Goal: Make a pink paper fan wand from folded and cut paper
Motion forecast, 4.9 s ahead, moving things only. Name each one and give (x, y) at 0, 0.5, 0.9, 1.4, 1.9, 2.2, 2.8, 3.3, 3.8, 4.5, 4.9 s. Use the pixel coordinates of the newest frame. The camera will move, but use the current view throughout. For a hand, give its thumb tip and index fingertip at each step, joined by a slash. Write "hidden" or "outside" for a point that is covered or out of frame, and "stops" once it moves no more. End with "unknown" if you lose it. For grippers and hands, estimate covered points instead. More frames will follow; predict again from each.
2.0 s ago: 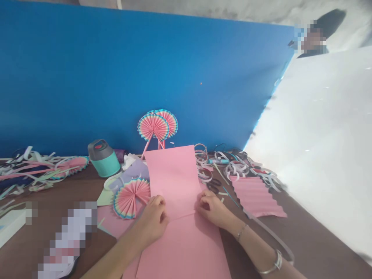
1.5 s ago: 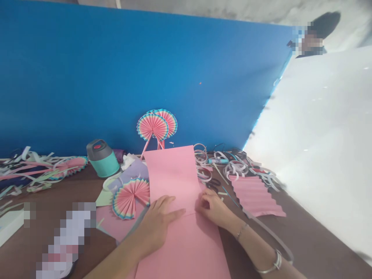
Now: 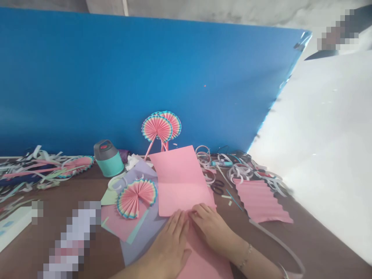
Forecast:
left hand: (187, 249)/(189, 222) (188, 258)/(189, 224) (169, 226)/(175, 226) (169, 222)/(176, 222) (169, 222)/(175, 226) (172, 215)/(175, 220) (169, 211)/(174, 218) (165, 215)/(175, 215) (168, 221)/(185, 213) (163, 228)/(170, 224) (164, 228)/(176, 216)
right hand: (199, 222)/(191, 220) (196, 221)/(192, 222) (203, 212)/(200, 219) (201, 210)/(200, 217) (198, 215)/(197, 217) (197, 210)/(197, 214) (195, 207)/(204, 211) (197, 207)/(203, 208) (201, 205)/(202, 206) (216, 208)/(203, 207) (198, 211)/(197, 216)

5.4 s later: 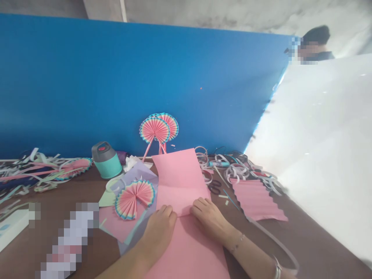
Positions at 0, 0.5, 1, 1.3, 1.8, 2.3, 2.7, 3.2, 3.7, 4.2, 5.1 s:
left hand: (169, 220)/(174, 224) (172, 213)/(174, 220) (169, 210)/(173, 216) (172, 217)/(178, 219) (170, 225)/(175, 217) (161, 230)/(167, 227) (158, 229)/(165, 226) (159, 222)/(166, 223) (161, 211)/(167, 216) (162, 219)/(170, 217) (157, 220)/(165, 218)
right hand: (197, 213)/(194, 217) (198, 210)/(196, 214) (199, 208)/(195, 212) (194, 212)/(189, 212) (191, 217)/(186, 216) (208, 212)/(203, 218) (219, 204)/(214, 206) (202, 210)/(200, 215) (201, 206)/(197, 209) (202, 209)/(197, 212) (208, 209)/(204, 213)

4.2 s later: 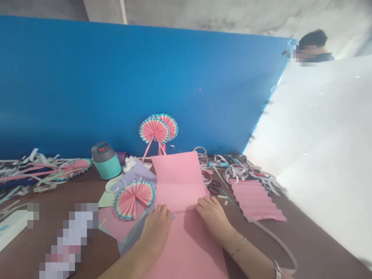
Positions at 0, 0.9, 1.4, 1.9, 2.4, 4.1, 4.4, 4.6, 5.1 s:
pink paper sheet with folded edge: (180, 182) (179, 183) (179, 182) (179, 182) (180, 182) (182, 175) (185, 171) (177, 177) (170, 173)
black-handled scissors: (213, 187) (213, 187) (213, 187) (213, 187) (213, 187) hidden hidden (221, 196) (216, 202)
left hand: (161, 219)/(169, 217) (157, 220)/(164, 218) (159, 214)/(167, 215) (163, 212)/(169, 216) (163, 222)/(174, 211) (167, 191)/(167, 194) (165, 181)/(164, 184) (163, 185)/(164, 185) (160, 183)/(158, 185)
right hand: (201, 209)/(197, 212) (207, 209)/(203, 213) (202, 204)/(201, 210) (202, 203)/(198, 207) (198, 213)/(190, 210) (220, 192)/(210, 185) unknown

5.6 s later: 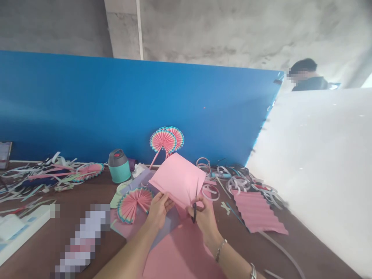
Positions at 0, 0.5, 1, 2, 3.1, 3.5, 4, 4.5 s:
pink paper sheet with folded edge: (177, 179) (173, 176) (177, 180) (177, 181) (178, 181) (178, 182) (178, 182) (187, 183)
black-handled scissors: (195, 208) (196, 208) (196, 223) stops
left hand: (171, 192)/(168, 194) (160, 187)/(157, 189) (164, 188)/(162, 190) (168, 189)/(166, 191) stops
right hand: (184, 205)/(194, 205) (193, 220)/(195, 214) (194, 233)/(199, 233) (188, 235)/(195, 231) stops

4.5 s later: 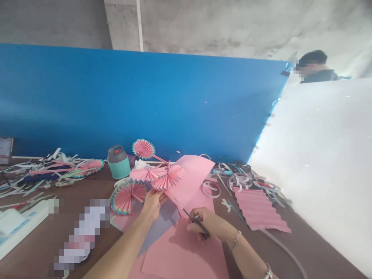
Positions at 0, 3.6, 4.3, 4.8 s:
pink paper sheet with folded edge: (187, 180) (191, 199) stops
pink paper fan wand: (169, 177) (173, 141) (176, 138) (176, 138)
pink paper fan wand: (144, 149) (158, 140) (152, 149) (152, 149)
left hand: (167, 188)/(164, 186) (180, 200)/(177, 201) stops
right hand: (186, 231)/(193, 227) (165, 155)/(165, 158) (167, 156)/(170, 160) (166, 149)/(169, 154)

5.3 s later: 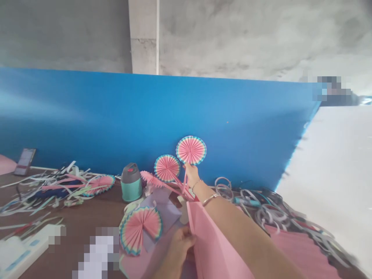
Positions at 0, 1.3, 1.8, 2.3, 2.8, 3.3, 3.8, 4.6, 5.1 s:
pink paper sheet with folded edge: (214, 244) (217, 244) (214, 246) (218, 246) (215, 248) (231, 257) (212, 221) (190, 190) (199, 198)
pink paper fan wand: (191, 150) (185, 157) (187, 157) (189, 158) (184, 156) (190, 156) stops
left hand: (200, 237)/(194, 237) (200, 238)/(196, 238) (198, 236)/(196, 235) (200, 238)/(202, 233) (200, 237)/(201, 233) (200, 237)/(201, 237) (186, 222)/(182, 228) (173, 212)/(169, 211) (180, 216)/(176, 216)
right hand: (179, 164)/(178, 164) (185, 174)/(185, 174) (179, 175)/(180, 175) (183, 175)/(185, 174) (182, 176)/(184, 175) (215, 191)/(212, 195) (266, 252)/(260, 258) unknown

